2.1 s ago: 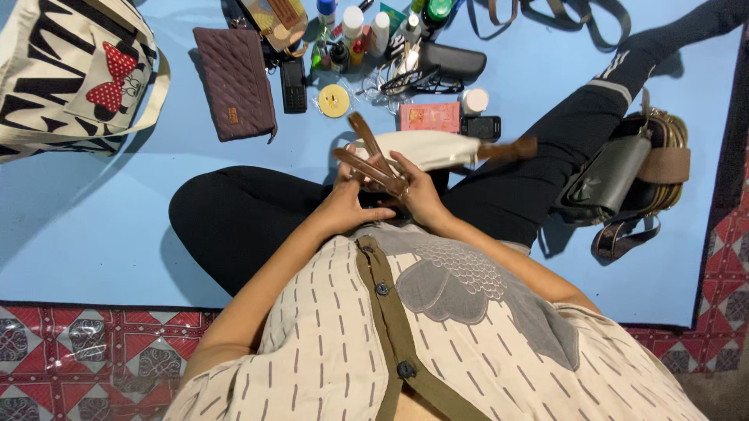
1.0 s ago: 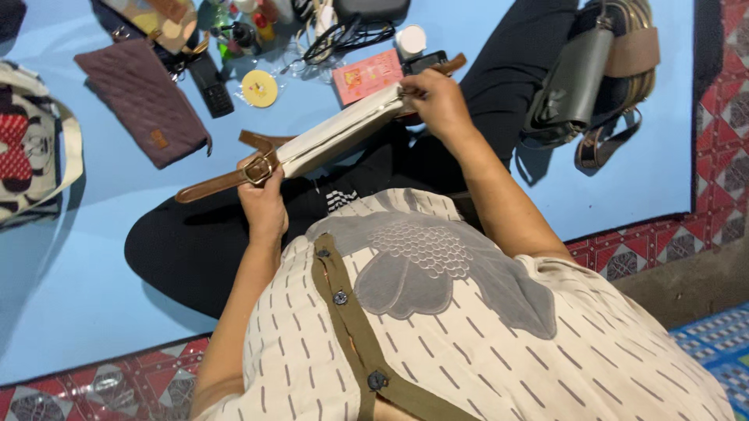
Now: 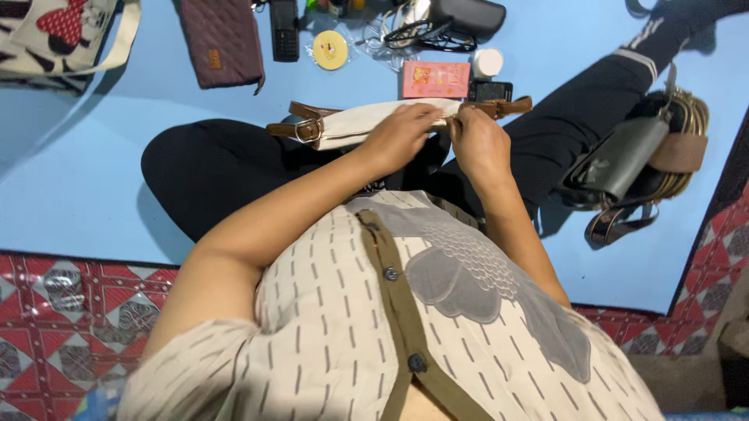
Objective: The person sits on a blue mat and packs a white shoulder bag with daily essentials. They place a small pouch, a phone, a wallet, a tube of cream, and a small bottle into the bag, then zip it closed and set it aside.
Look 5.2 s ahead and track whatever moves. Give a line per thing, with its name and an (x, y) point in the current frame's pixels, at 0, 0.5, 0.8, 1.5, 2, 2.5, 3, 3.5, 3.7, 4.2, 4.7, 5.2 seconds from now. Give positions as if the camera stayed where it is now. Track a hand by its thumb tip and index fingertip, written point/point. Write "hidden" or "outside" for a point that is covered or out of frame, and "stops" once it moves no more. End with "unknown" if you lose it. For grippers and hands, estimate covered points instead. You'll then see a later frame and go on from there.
white shoulder bag with brown strap: (380, 124) (375, 121) (369, 120) (394, 117) (372, 120) (383, 118) (376, 119) (380, 113) (371, 126) (393, 129) (392, 130) (395, 109)
purple quilted pouch: (222, 37) (222, 37) (222, 37) (222, 37) (222, 37) (222, 37) (222, 37) (222, 37) (222, 37) outside (474, 93) (419, 130)
left hand: (429, 137)/(444, 112) (447, 124)/(445, 116) (444, 117)/(442, 109) (360, 103)/(354, 105) (310, 123)/(306, 108) (354, 123)/(347, 118) (340, 100)/(349, 95) (348, 125)/(355, 105) (343, 129)/(356, 105) (343, 138)/(354, 118) (348, 125)/(364, 100) (356, 131)/(363, 97)
right hand: (449, 121)/(460, 125) (463, 131)/(458, 113) (456, 126)/(451, 109) (458, 130)/(463, 114) (451, 135)/(453, 119) (411, 148)/(400, 120) (395, 174)/(386, 171) (317, 37)/(308, 22) (267, 36)/(274, 11) (259, 13)/outside (433, 106)/(441, 82) (409, 138)/(400, 105)

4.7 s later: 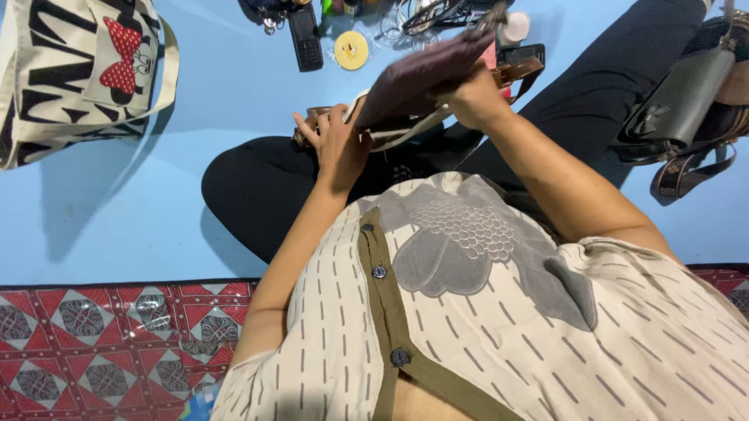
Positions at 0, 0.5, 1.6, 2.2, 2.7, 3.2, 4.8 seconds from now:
white shoulder bag with brown strap: (398, 126) (396, 105) (412, 113) (412, 109) (414, 111) (403, 116) (397, 105)
purple quilted pouch: (424, 80) (390, 127) (418, 120) (389, 118) hidden hidden hidden
pink box: (488, 55) (488, 55) (488, 55) (488, 55) (488, 55) (440, 62) hidden
left hand: (355, 132)/(363, 104) (362, 136)/(360, 103) (362, 142)/(373, 113) (366, 139)/(372, 122) (367, 130)/(372, 124) (381, 128)/(362, 123) (348, 108)/(359, 95)
right hand: (424, 94)/(423, 68) (412, 131)/(392, 101) (389, 146)/(387, 138) (384, 159)/(382, 151) (400, 165)/(388, 150) (453, 71)/(449, 39) unknown

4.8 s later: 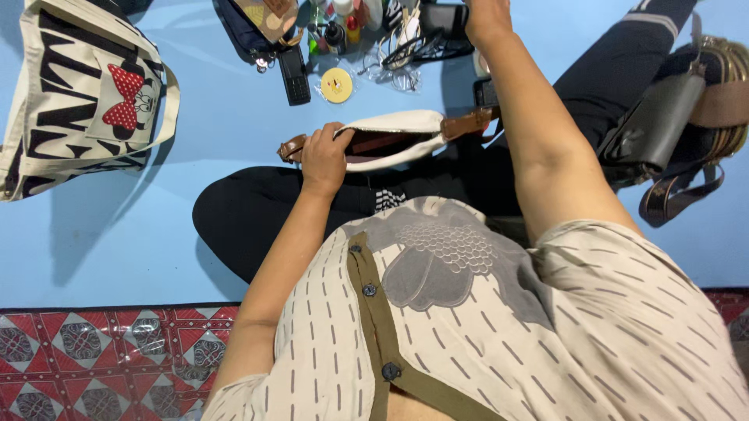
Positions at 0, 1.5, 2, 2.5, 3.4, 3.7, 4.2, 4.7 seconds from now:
black-framed eyeglasses: (411, 50) (411, 50) (402, 49) (390, 48) hidden hidden hidden hidden
small white bottle: (371, 12) (371, 12) (371, 12) (371, 12) (371, 12) outside (392, 31) (356, 141)

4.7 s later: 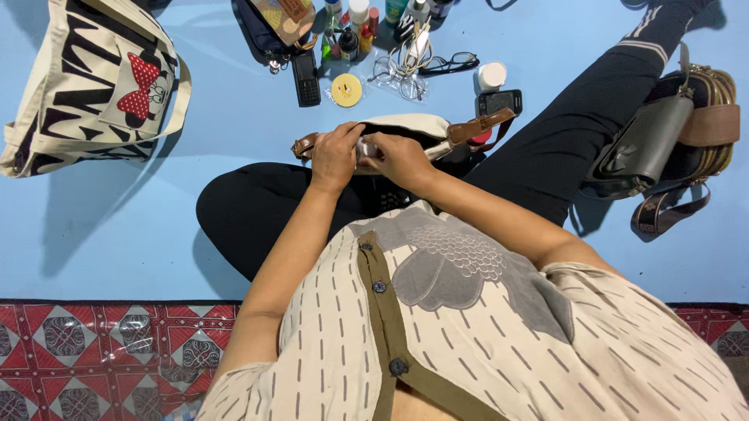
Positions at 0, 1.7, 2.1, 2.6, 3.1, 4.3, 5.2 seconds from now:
white shoulder bag with brown strap: (398, 134) (403, 150) (399, 150) (392, 146) (387, 142) (391, 146) (394, 140)
green spray bottle with clear cap: hidden outside (410, 97) hidden hidden hidden hidden
left hand: (352, 142)/(361, 126) (380, 158)/(371, 145) (371, 149)/(367, 143) (377, 154)/(366, 141) (374, 151)/(370, 136) (365, 150)/(373, 137) (361, 147)/(369, 138)
right hand: (366, 159)/(367, 139) outside (440, 68)/(432, 49) (400, 162)/(384, 146) (379, 172)/(368, 160) (389, 164)/(386, 152) (394, 163)/(390, 155)

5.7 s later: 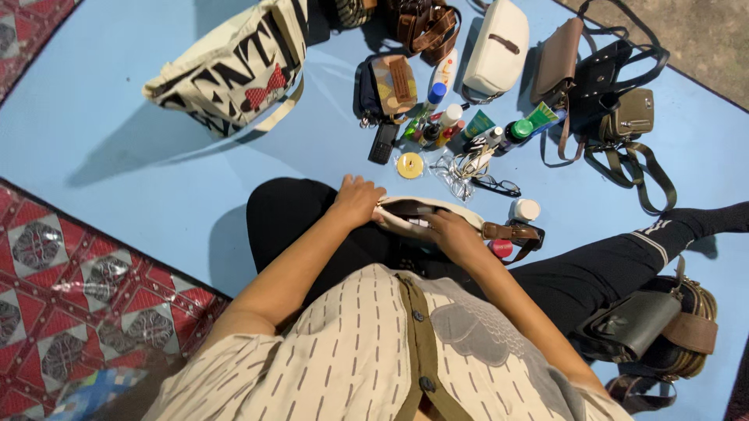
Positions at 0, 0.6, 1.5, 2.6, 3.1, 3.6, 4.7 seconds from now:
white shoulder bag with brown strap: (424, 219) (439, 219) (439, 221) (430, 220) (436, 222) (443, 231) (443, 230)
left hand: (381, 223)/(380, 198) (380, 224)/(389, 197) (388, 214)/(393, 197) (381, 214)/(381, 191) (401, 235)/(425, 199) (411, 242)/(432, 209) (416, 234)/(430, 216)
right hand: (425, 232)/(423, 218) (387, 207)/(387, 211) (394, 199)/(399, 197) (487, 220)/(496, 222) (473, 230)/(486, 219) (507, 245)/(509, 226) (467, 255)/(469, 219)

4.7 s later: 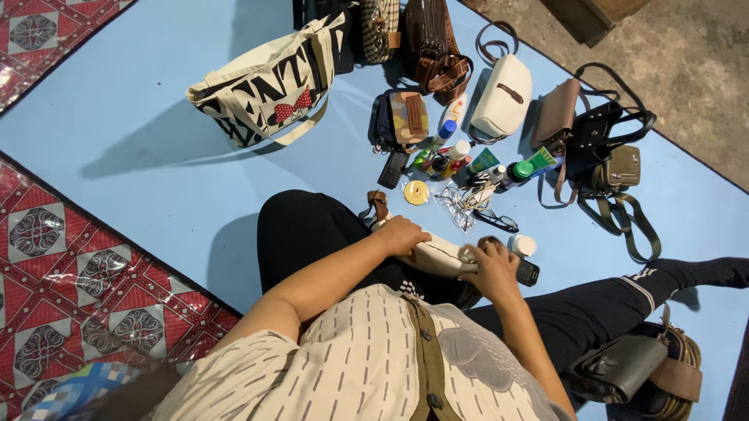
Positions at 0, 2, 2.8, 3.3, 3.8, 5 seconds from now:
white shoulder bag with brown strap: (439, 256) (481, 29) (483, 7) stops
white flap bag with brown tab: (501, 98) (501, 98) (501, 98) (521, 82) (557, 35) (477, 204)
left hand: (411, 257)/(427, 241) (390, 163)/(390, 161) (396, 160)/(398, 161) (397, 162)/(399, 163) (397, 161)/(400, 161) (405, 150)/(410, 159)
right hand: (461, 282)/(465, 248) (480, 49)/(485, 22) (531, 31)/(539, 15) (528, 87)/(523, 111) (565, 45)/(586, 48) (489, 237)/(505, 225)

